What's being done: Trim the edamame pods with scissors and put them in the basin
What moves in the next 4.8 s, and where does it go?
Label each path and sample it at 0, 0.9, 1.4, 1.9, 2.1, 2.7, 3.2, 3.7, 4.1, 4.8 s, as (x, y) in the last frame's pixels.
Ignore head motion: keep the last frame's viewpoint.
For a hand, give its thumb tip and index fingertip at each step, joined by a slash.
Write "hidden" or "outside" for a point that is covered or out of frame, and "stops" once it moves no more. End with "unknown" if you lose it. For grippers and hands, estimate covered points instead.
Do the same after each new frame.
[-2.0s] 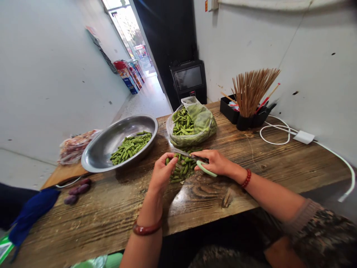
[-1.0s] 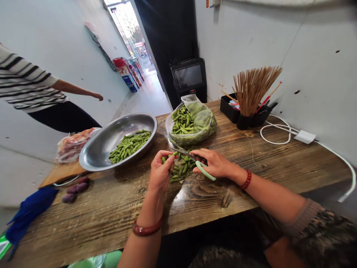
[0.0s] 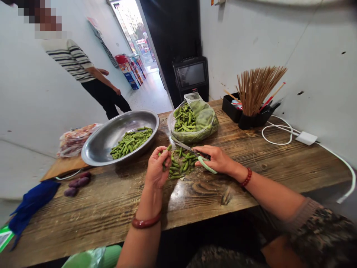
scissors with pale green handles: (197, 155) (198, 153) (198, 151) (197, 153) (197, 151) (187, 148) (184, 153) stops
handful of green edamame pods: (165, 156) (156, 162) (157, 155) (165, 160) (163, 157) (166, 156) (159, 157) stops
left hand: (170, 152)/(167, 151) (162, 152)/(159, 150) (164, 153)/(163, 151) (173, 161)/(170, 162) (175, 156)/(171, 157) (178, 153)/(179, 152) (172, 152)/(173, 151) (176, 154)/(177, 153) stops
right hand: (196, 165)/(192, 150) (196, 163)/(193, 148) (196, 161)/(193, 147) (196, 164)/(193, 149) (197, 161)/(194, 147) (182, 160)/(182, 142) (185, 163)/(181, 149) stops

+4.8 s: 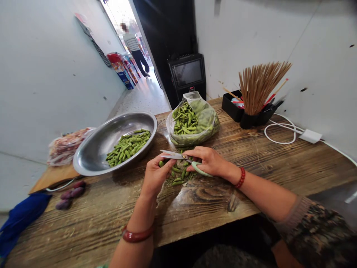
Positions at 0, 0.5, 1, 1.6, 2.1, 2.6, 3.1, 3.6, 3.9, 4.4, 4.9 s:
handful of green edamame pods: (162, 164) (158, 164) (164, 167) (157, 165) (158, 166) (163, 167) (175, 169) (160, 163) (158, 162) (164, 164) (161, 164)
left hand: (177, 160)/(176, 158) (166, 155)/(163, 155) (173, 157)/(171, 160) (164, 154)/(161, 157) (161, 154)/(157, 157) (170, 155)/(167, 159) (188, 161)/(182, 164) (171, 158)/(167, 159) (167, 161)/(167, 159) (172, 165)/(170, 165) (171, 158)/(172, 156)
right hand: (188, 170)/(184, 155) (187, 170)/(184, 153) (186, 171)/(184, 154) (187, 171)/(184, 155) (187, 169)/(185, 154) (186, 166)/(185, 152) (187, 168)/(183, 156) (190, 164)/(184, 154) (190, 163)/(184, 151) (189, 165)/(184, 152) (186, 171)/(183, 153)

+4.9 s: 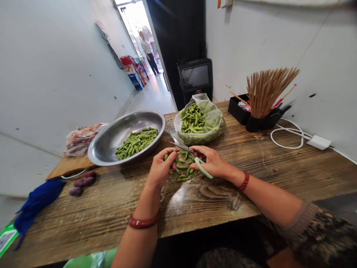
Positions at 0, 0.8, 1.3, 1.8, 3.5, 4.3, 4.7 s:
left hand: (178, 154)/(179, 152) (181, 156)/(181, 155) (172, 151)/(169, 152) (176, 153)/(173, 153) unknown
right hand: (191, 167)/(189, 151) (191, 172)/(188, 155) (191, 166)/(190, 150) (191, 173)/(189, 153) (192, 161)/(191, 148) stops

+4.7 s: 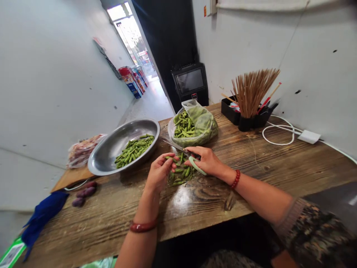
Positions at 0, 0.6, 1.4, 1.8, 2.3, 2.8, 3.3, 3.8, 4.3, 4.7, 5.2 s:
scissors with pale green handles: (188, 155) (186, 163) (185, 165) (187, 167) (191, 168) (190, 164) (188, 162) (190, 161) (190, 166) stops
handful of green edamame pods: (170, 159) (167, 165) (168, 165) (171, 173) (177, 168) (173, 166) (168, 166) (166, 163) (169, 169) stops
left hand: (173, 159)/(173, 155) (174, 163)/(174, 160) (175, 164)/(176, 161) (179, 168)/(180, 168) (188, 164)/(187, 164) (183, 164)/(184, 164) (177, 164)/(179, 162) (168, 162)/(168, 161) (176, 166)/(176, 164) (177, 166)/(175, 165) (174, 165)/(173, 162)
right hand: (185, 163)/(184, 150) (185, 177)/(182, 159) (184, 177)/(181, 161) (190, 180)/(183, 164) (193, 182)/(186, 164) (192, 176)/(184, 160) (191, 171)/(184, 159) (189, 174)/(183, 156) (191, 179)/(185, 160) (191, 178)/(185, 160) (193, 174)/(186, 160)

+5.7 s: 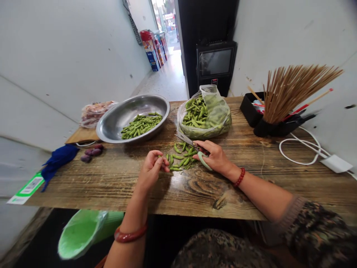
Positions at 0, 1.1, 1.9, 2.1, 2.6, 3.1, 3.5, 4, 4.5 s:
scissors with pale green handles: (197, 149) (195, 150) (193, 153) (192, 154) (192, 156) (191, 157) (189, 157) (190, 155) (192, 154)
handful of green edamame pods: (162, 160) (174, 150) (169, 151) (170, 153) (172, 153) (171, 154) (168, 153) (171, 153) (168, 158)
left hand: (164, 158)/(162, 156) (181, 154)/(178, 154) (173, 148)/(176, 145) (176, 150)/(176, 149) (179, 153)/(178, 152) (180, 154)/(180, 154) (177, 153)/(178, 153) (179, 153)/(177, 151) (174, 150)/(169, 152)
right hand: (194, 158)/(193, 144) (193, 158)/(193, 145) (192, 162)/(190, 147) (191, 164)/(189, 148) (191, 165)/(188, 149) (189, 169)/(186, 150) (190, 168)/(185, 151) (190, 164)/(187, 150) (191, 165)/(189, 148)

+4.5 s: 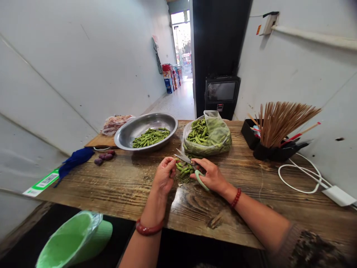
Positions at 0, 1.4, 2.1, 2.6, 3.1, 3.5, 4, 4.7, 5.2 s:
handful of green edamame pods: (172, 167) (170, 167) (181, 167) (173, 163) (175, 165) (174, 165) (171, 163) (173, 165) (173, 165)
left hand: (179, 160)/(174, 162) (175, 160)/(173, 160) (184, 171)/(186, 171) (181, 163)/(179, 161) (185, 165)/(185, 163) (184, 165)/(185, 163) (179, 161)/(177, 161) (182, 163)/(182, 161) (182, 164)/(182, 163)

